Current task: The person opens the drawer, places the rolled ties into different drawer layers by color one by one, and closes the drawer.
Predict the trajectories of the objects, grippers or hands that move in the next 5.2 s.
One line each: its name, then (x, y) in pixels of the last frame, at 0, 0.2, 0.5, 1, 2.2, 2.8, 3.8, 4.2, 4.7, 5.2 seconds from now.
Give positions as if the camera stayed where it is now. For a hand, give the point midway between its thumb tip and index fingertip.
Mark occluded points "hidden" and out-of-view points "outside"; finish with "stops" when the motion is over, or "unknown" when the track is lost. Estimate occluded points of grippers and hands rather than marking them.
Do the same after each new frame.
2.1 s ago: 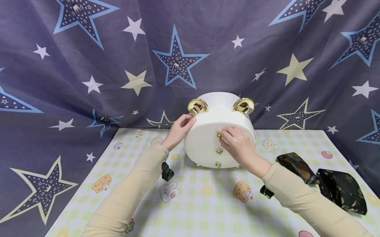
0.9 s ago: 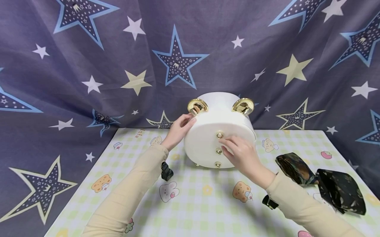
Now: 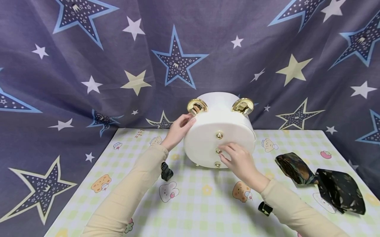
white drawer with gold knob: (218, 149) (218, 149) (218, 149) (218, 149) (219, 152) (219, 155) (220, 161) (220, 165) (220, 170) (220, 175)
right hand: (214, 151) (214, 151) (213, 151) (212, 151) (212, 153) (213, 157) (215, 163) (215, 166) (216, 171) (216, 177)

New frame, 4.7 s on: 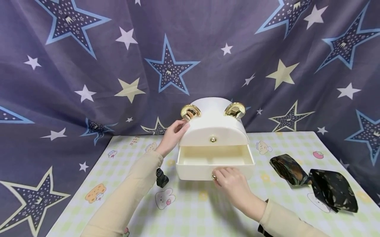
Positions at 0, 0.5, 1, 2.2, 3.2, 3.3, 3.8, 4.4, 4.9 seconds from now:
white drawer with gold knob: (214, 173) (215, 179) (215, 182) (217, 187) stops
right hand: (211, 175) (210, 181) (210, 183) (211, 188) (221, 190) (224, 191) (245, 196) (262, 184) (272, 167)

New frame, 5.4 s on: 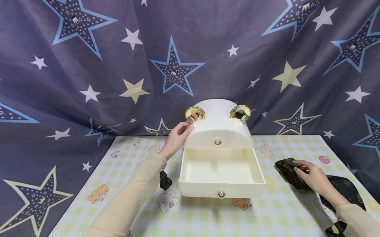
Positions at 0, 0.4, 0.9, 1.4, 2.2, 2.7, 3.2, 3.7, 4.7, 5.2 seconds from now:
rolled blue and brown floral tie: (294, 174) (294, 174) (294, 175) (294, 175) (293, 176) (292, 175) (291, 175) (291, 175) (291, 169) (289, 166)
right hand: (287, 164) (288, 163) (288, 163) (286, 164) (282, 166) (279, 166) (278, 166) (277, 166) (276, 159) (274, 156)

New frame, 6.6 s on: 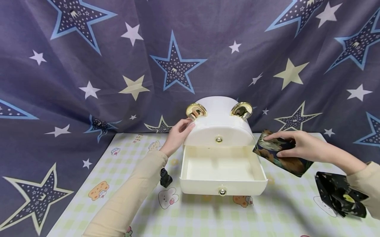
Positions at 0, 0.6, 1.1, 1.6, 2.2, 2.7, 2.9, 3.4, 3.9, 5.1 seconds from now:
rolled blue and brown floral tie: (282, 153) (268, 150) (252, 151) (238, 156) (232, 164) (231, 167) (230, 168) (228, 169) (228, 169) (223, 165)
right hand: (264, 146) (251, 145) (235, 148) (222, 154) (217, 162) (214, 165) (213, 166) (213, 169) (213, 168) (215, 163)

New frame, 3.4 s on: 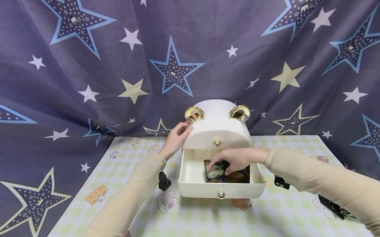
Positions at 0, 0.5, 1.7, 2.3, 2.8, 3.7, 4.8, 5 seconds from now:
rolled blue and brown floral tie: (227, 171) (226, 171) (221, 164) stops
right hand: (212, 171) (211, 170) (214, 165) (220, 172) (223, 178) (221, 189) (215, 193) (214, 193)

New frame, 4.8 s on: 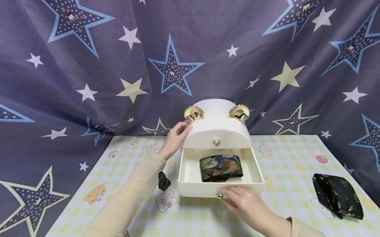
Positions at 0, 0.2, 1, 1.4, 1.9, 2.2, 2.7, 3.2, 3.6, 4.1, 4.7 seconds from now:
white drawer with gold knob: (220, 190) (220, 190) (220, 184) (219, 180) (218, 176) (217, 174) (217, 169) (216, 165) (216, 162) (216, 160) (215, 158)
right hand: (214, 193) (213, 193) (213, 186) (213, 183) (212, 179) (211, 177) (210, 172) (211, 168) (211, 164) (211, 162) (210, 160)

